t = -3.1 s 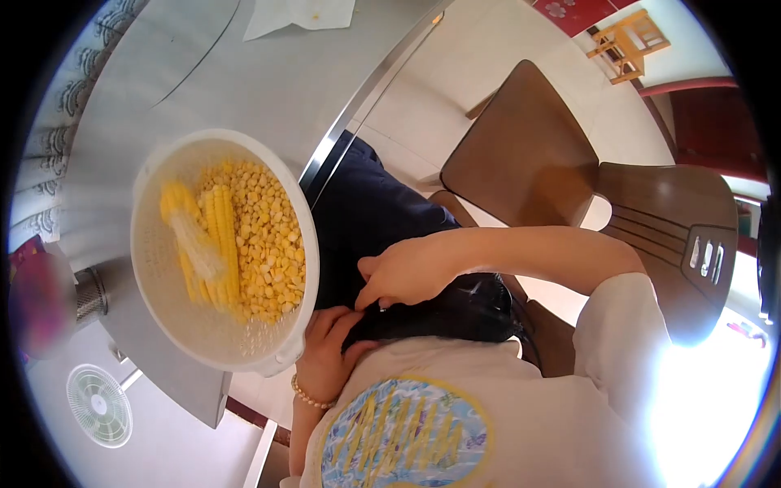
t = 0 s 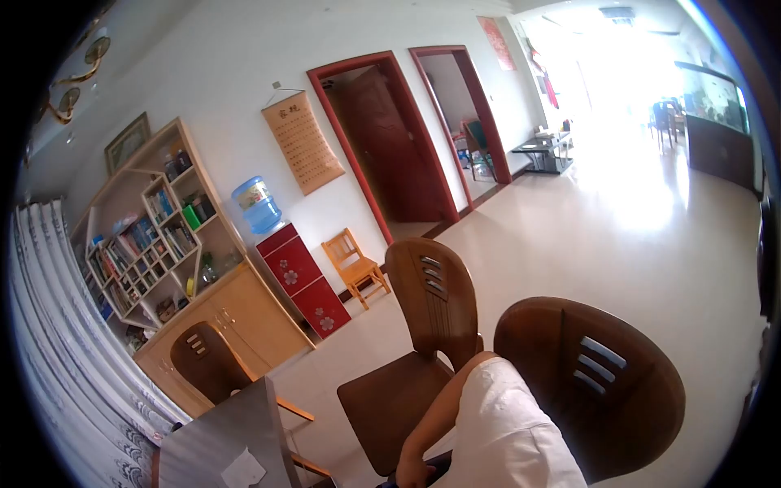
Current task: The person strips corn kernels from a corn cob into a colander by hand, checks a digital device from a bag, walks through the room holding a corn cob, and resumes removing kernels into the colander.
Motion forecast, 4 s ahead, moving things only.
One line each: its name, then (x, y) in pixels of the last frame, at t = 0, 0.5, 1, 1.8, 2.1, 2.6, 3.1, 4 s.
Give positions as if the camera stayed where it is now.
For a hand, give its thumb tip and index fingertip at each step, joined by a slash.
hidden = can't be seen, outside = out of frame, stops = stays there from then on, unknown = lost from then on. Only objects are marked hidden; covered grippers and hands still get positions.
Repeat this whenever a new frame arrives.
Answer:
left hand: (398, 486)/outside outside outside outside outside outside outside outside
right hand: outside outside (469, 459)/(469, 464) (356, 487)/outside outside outside outside outside

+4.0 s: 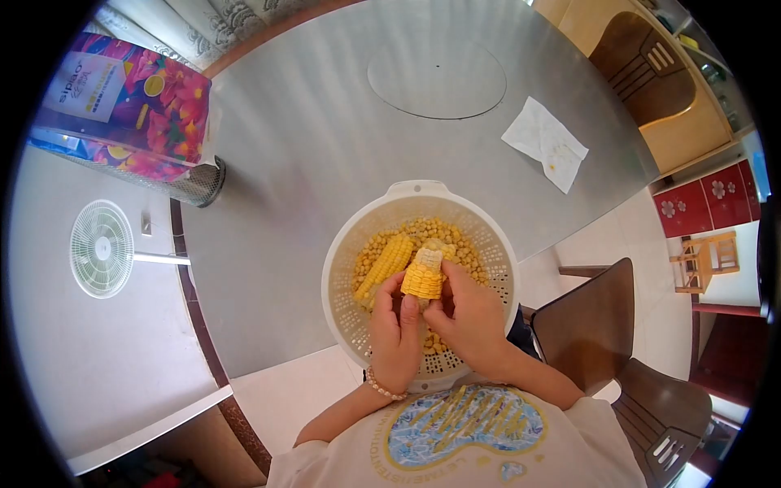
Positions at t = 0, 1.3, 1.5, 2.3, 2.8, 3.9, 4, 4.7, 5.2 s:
partly stripped corn cob: (420, 296) (439, 386) (405, 406) outside outside outside outside outside outside
left hand: (412, 295)/(404, 274) (432, 429)/(423, 394) (394, 452)/(385, 421) outside outside unknown
right hand: (430, 304)/(439, 267) (440, 413)/(421, 386) (407, 436)/(389, 422) outside outside outside outside unknown

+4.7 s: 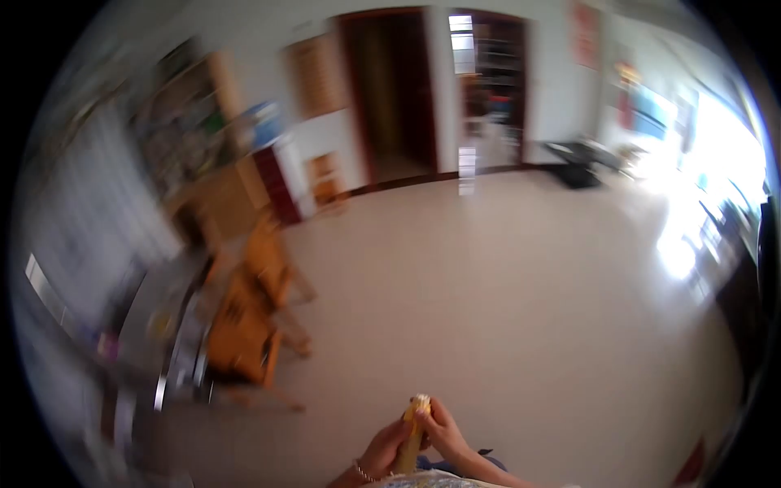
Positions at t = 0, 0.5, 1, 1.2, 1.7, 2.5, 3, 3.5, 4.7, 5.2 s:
partly stripped corn cob: (412, 436) (227, 411) (145, 349) (138, 339) (135, 330) (163, 314) stops
left hand: (406, 420)/(425, 424) (222, 406)/(232, 406) (138, 352)/(144, 352) (133, 341)/(137, 341) (133, 328)/(137, 328) (160, 316)/(163, 320) stops
right hand: (419, 409)/(414, 409) (223, 400)/(227, 400) (149, 349)/(151, 355) (140, 339)/(141, 345) (133, 326)/(137, 331) (160, 311)/(162, 316) stops

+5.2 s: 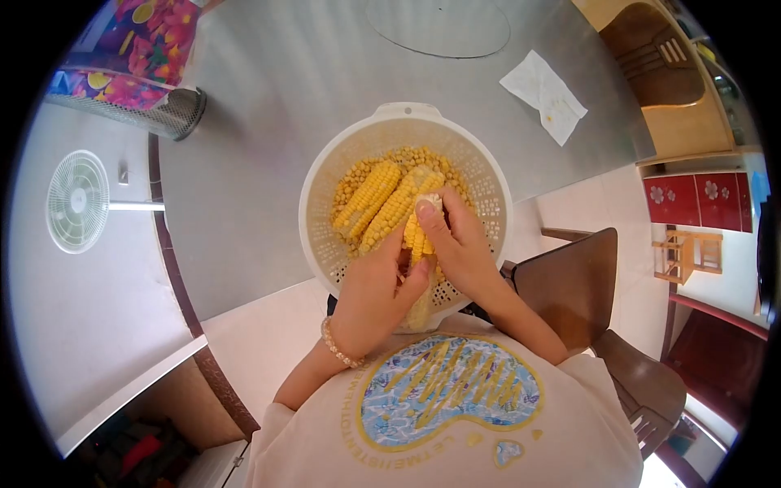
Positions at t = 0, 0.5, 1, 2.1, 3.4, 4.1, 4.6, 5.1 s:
partly stripped corn cob: (421, 259) (426, 268) (428, 255) (424, 255) (425, 238) (420, 234) (420, 260) (425, 245)
left hand: (429, 268)/(414, 235) (428, 269)/(411, 228) (412, 257)/(412, 215) (400, 248)/(406, 229) (419, 240)/(419, 229) (424, 239)/(403, 218) (399, 240)/(399, 219) (399, 234)/(393, 217)
right hand: (417, 211)/(424, 210) (422, 221)/(419, 211) (432, 204)/(424, 197) (433, 202)/(425, 195) (448, 200)/(425, 191) (437, 215)/(425, 212) (436, 217)/(421, 211) (437, 213)/(425, 200)

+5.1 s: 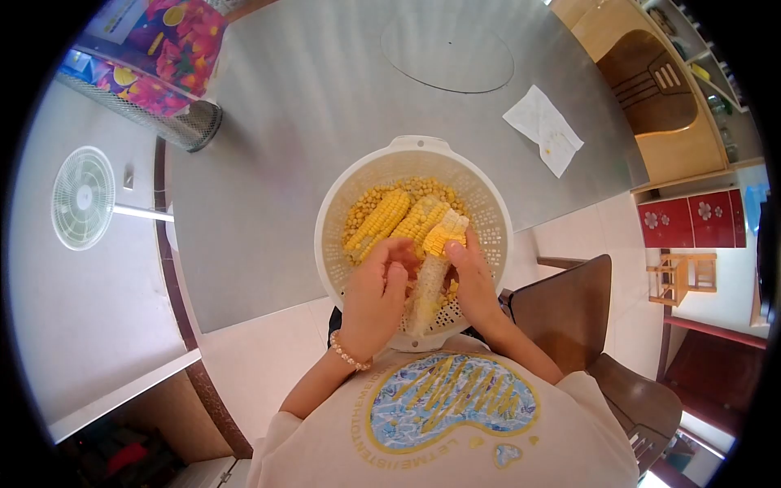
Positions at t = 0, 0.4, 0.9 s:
left hand: (413, 259)/(406, 244) (437, 267)/(420, 242) (410, 260)/(409, 249)

